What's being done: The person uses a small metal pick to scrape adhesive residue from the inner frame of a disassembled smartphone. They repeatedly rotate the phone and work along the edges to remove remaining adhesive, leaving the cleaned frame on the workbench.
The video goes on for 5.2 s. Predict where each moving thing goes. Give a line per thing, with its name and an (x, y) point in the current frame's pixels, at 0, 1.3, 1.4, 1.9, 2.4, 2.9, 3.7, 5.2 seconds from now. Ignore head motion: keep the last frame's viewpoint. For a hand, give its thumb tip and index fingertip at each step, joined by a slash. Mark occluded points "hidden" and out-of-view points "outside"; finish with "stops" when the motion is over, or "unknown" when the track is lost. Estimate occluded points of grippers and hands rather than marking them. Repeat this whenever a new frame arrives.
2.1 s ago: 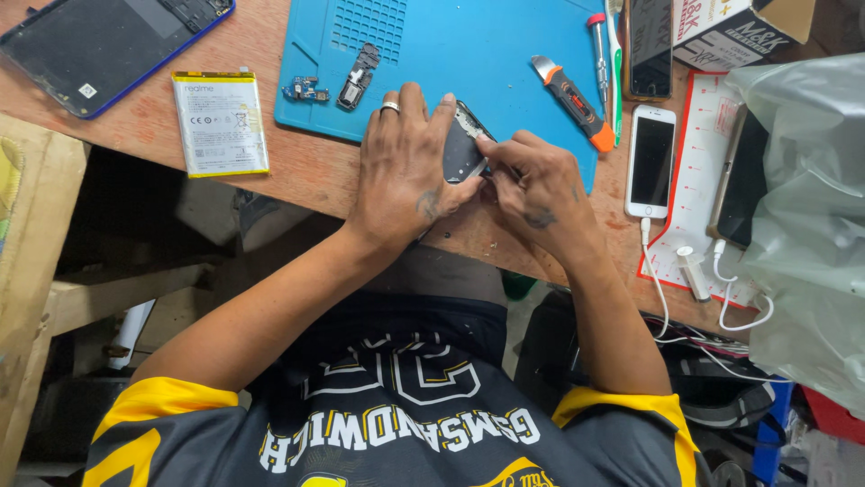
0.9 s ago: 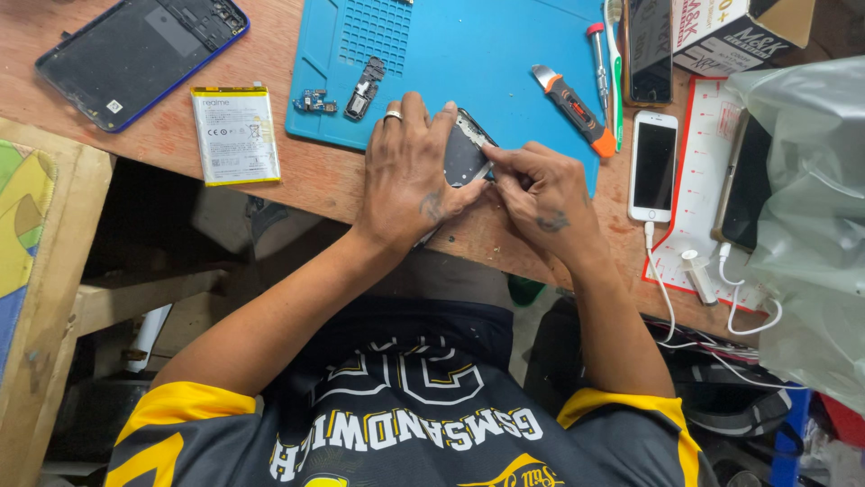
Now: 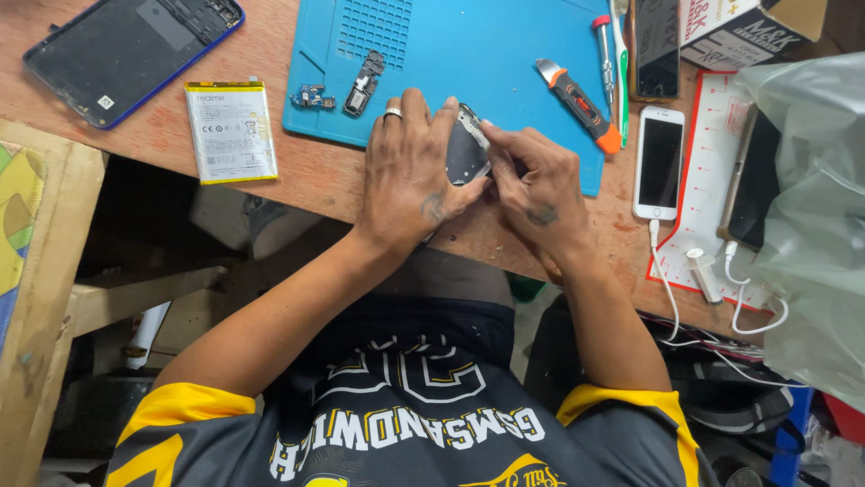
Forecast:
small metal tweezers (pick): (515, 162) hidden hidden (523, 171) (524, 166) (525, 162) (522, 154) (539, 147)
right hand: (491, 150)/(482, 122) (490, 152)/(478, 130) (488, 145)/(479, 126) (505, 169)/(493, 139) (498, 178)/(487, 144) (508, 156)/(485, 140) (499, 148)/(489, 119) (515, 147)/(501, 120)

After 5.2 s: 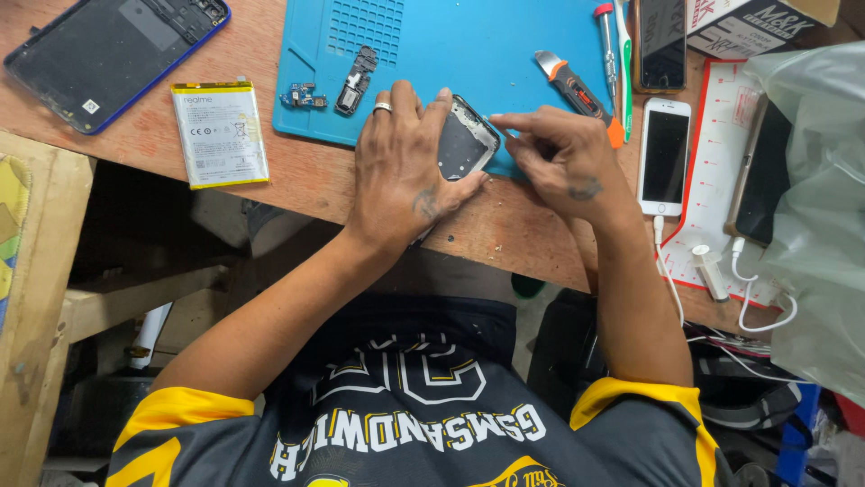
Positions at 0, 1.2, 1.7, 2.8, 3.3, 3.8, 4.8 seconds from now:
small metal tweezers (pick): (535, 145) hidden (528, 151) (507, 158) (513, 154) hidden hidden
right hand: (510, 145)/(495, 118) (501, 155)/(482, 125) (504, 145)/(485, 120) (496, 152)/(482, 127) (490, 141)/(482, 124) (497, 156)/(479, 120) (491, 150)/(483, 124)

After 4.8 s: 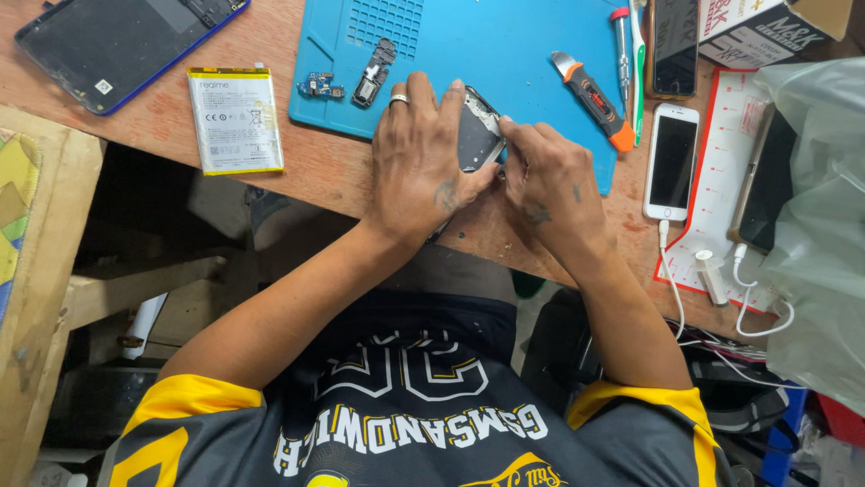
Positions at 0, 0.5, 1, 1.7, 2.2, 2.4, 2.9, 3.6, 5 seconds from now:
left hand: (489, 169)/(451, 86) (488, 172)/(456, 83) (492, 169)/(454, 85) (488, 174)/(454, 84) (488, 173)/(452, 85) (491, 170)/(454, 84) (489, 171)/(454, 86) (489, 171)/(451, 84) (508, 169)/(466, 68)
right hand: (509, 147)/(501, 120) (518, 148)/(500, 118) (520, 145)/(504, 119) (510, 151)/(496, 121) (520, 140)/(497, 116) (525, 139)/(507, 114) (515, 151)/(500, 117) (524, 149)/(499, 116) (526, 160)/(526, 129)

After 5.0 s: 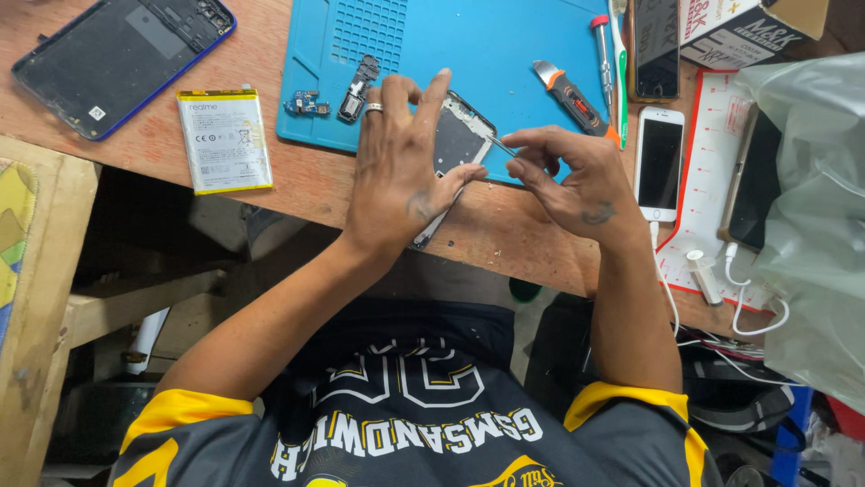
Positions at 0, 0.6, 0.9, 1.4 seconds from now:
small metal tweezers (pick): (527, 162) (646, 235) (559, 167) (514, 130)
left hand: (490, 176)/(443, 80) (515, 245)/(483, 247) (523, 264)/(509, 234) (479, 193)/(446, 100)
right hand: (508, 166)/(507, 136) (604, 229)/(612, 200) (552, 179)/(546, 145) (512, 138)/(497, 117)

